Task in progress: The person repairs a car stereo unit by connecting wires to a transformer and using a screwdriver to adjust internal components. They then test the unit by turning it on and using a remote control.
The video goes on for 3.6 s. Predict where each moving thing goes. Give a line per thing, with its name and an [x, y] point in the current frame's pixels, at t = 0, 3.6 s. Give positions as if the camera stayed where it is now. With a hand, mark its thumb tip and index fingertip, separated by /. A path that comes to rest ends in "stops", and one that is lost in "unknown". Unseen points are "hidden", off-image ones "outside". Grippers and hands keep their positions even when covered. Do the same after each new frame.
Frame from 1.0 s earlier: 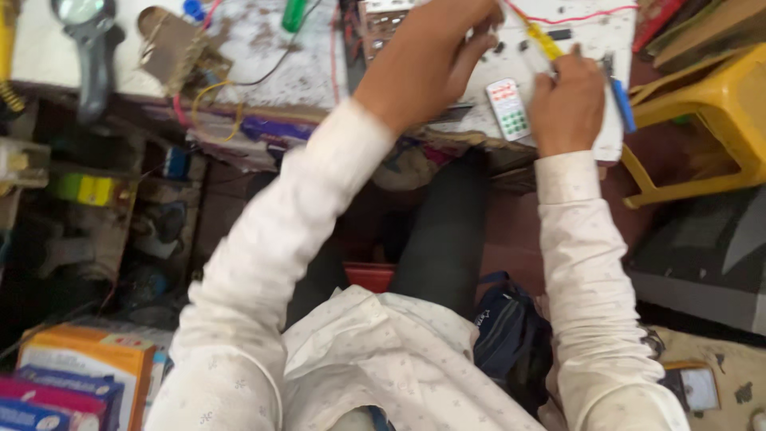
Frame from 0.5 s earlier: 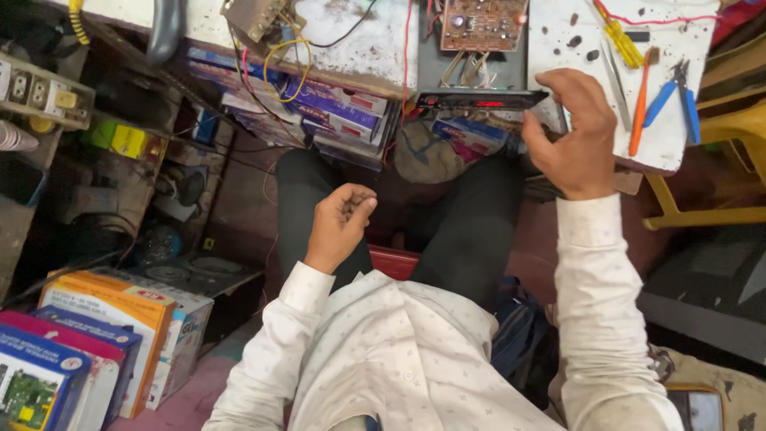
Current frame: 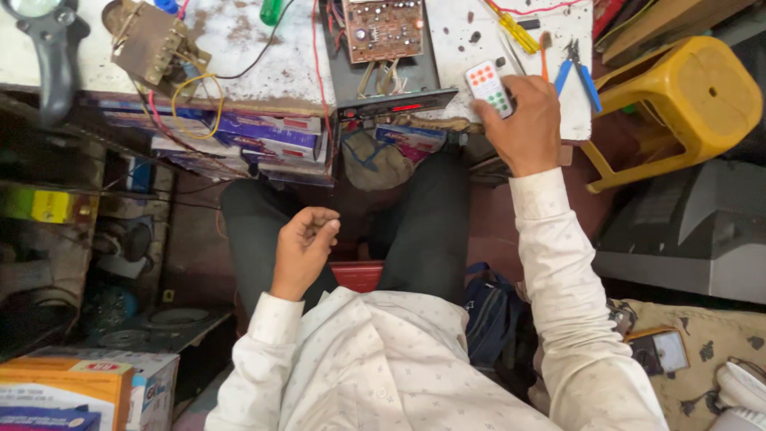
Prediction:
small white remote control with colored buttons: [488, 90] [404, 200]
left hand: [337, 225]/[337, 218] outside
right hand: [483, 100]/[503, 84] [404, 183]/[396, 186]

